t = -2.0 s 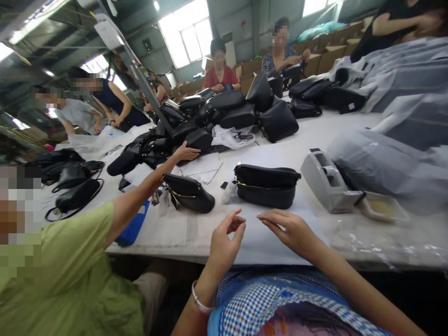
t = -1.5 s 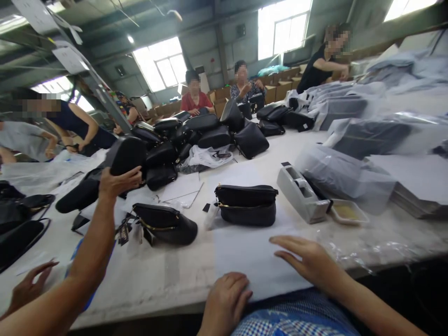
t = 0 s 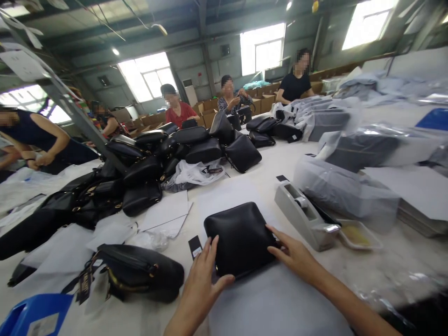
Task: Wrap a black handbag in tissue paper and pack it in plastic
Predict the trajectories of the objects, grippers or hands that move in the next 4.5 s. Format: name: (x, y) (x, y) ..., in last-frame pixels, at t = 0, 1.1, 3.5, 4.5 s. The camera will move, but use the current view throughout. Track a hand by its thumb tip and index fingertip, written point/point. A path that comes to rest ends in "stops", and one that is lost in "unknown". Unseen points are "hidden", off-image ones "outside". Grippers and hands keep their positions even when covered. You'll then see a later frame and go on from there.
black zippered handbag: (240, 240) (239, 235) (238, 236) (239, 252)
white tissue paper sheet: (252, 278) (252, 278) (230, 201) (238, 219)
left hand: (223, 271)/(213, 237) (243, 262)/(244, 237) (251, 256)/(244, 238) (226, 244)/(233, 224)
right hand: (269, 244)/(265, 224) (266, 200)/(257, 193) (230, 178)/(229, 181) (269, 232)/(260, 237)

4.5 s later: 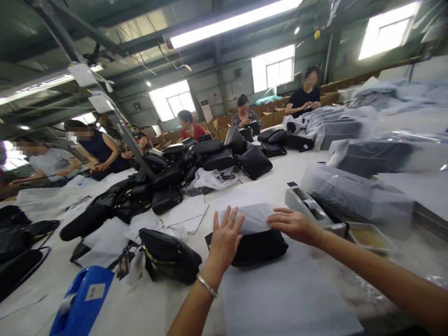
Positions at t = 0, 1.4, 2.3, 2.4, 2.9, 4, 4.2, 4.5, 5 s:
black zippered handbag: (251, 239) (256, 237) (251, 235) (251, 234) (250, 234) stops
white tissue paper sheet: (251, 218) (260, 248) (252, 230) (252, 230) (251, 229) (255, 227) stops
piece of clear tape: hidden hidden hidden hidden hidden hidden (331, 215) (345, 235) (330, 228)
left hand: (239, 235)/(246, 217) (251, 241)/(250, 237) (239, 230)/(240, 229) (238, 228)/(240, 224) (234, 221)/(240, 213) (252, 239)/(258, 228) stops
right hand: (278, 225)/(270, 230) (279, 250)/(279, 252) (260, 225)/(258, 224) (260, 225)/(258, 222) (259, 222)/(257, 220) (324, 213)/(324, 216) (335, 214)/(334, 215) (346, 236)/(342, 238) (326, 237)/(322, 238)

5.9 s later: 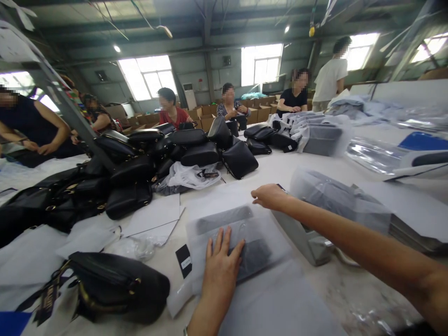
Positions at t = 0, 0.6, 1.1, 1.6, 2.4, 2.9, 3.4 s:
white tissue paper sheet: (238, 235) (241, 236) (241, 237) (243, 237) (232, 242) (232, 238) (235, 238)
tissue-wrapped handbag: (337, 201) (337, 201) (337, 201) (337, 201) (337, 201) (337, 201) (329, 198)
piece of clear tape: (249, 207) hidden hidden hidden hidden (245, 223) (245, 223)
piece of clear tape: hidden hidden (341, 252) (348, 253) (213, 229) (213, 224) (221, 224)
left hand: (235, 255)/(243, 240) (234, 255)/(242, 241) (234, 255)/(243, 241) (234, 253)/(240, 237) (215, 239)/(210, 211) (215, 240)/(208, 210) (218, 239)/(219, 222)
right hand: (252, 205)/(255, 201) (318, 230)/(317, 235) (348, 259)/(338, 259) (359, 264)/(347, 259) (220, 233)/(224, 229) (218, 225)/(219, 209) (317, 201)/(317, 186)

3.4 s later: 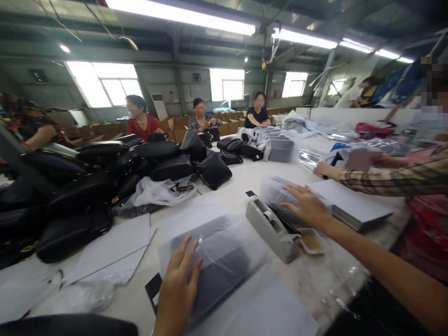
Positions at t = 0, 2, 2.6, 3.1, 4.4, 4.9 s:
black zippered handbag: (209, 264) (230, 231) (212, 250) (190, 222) hidden hidden
black zippered handbag: (77, 327) (77, 327) (77, 327) (77, 327) (77, 327) outside
white tissue paper sheet: (214, 255) (235, 221) (217, 238) (188, 219) hidden hidden
tissue-wrapped handbag: (290, 200) (277, 173) (285, 166) stops
left hand: (195, 260)/(196, 240) (199, 257)/(201, 240) (196, 256)/(196, 241) (173, 253)/(165, 242) outside outside
right hand: (282, 204)/(280, 190) (276, 168)/(274, 156) (234, 269)/(210, 261) (214, 222)/(200, 209) unknown

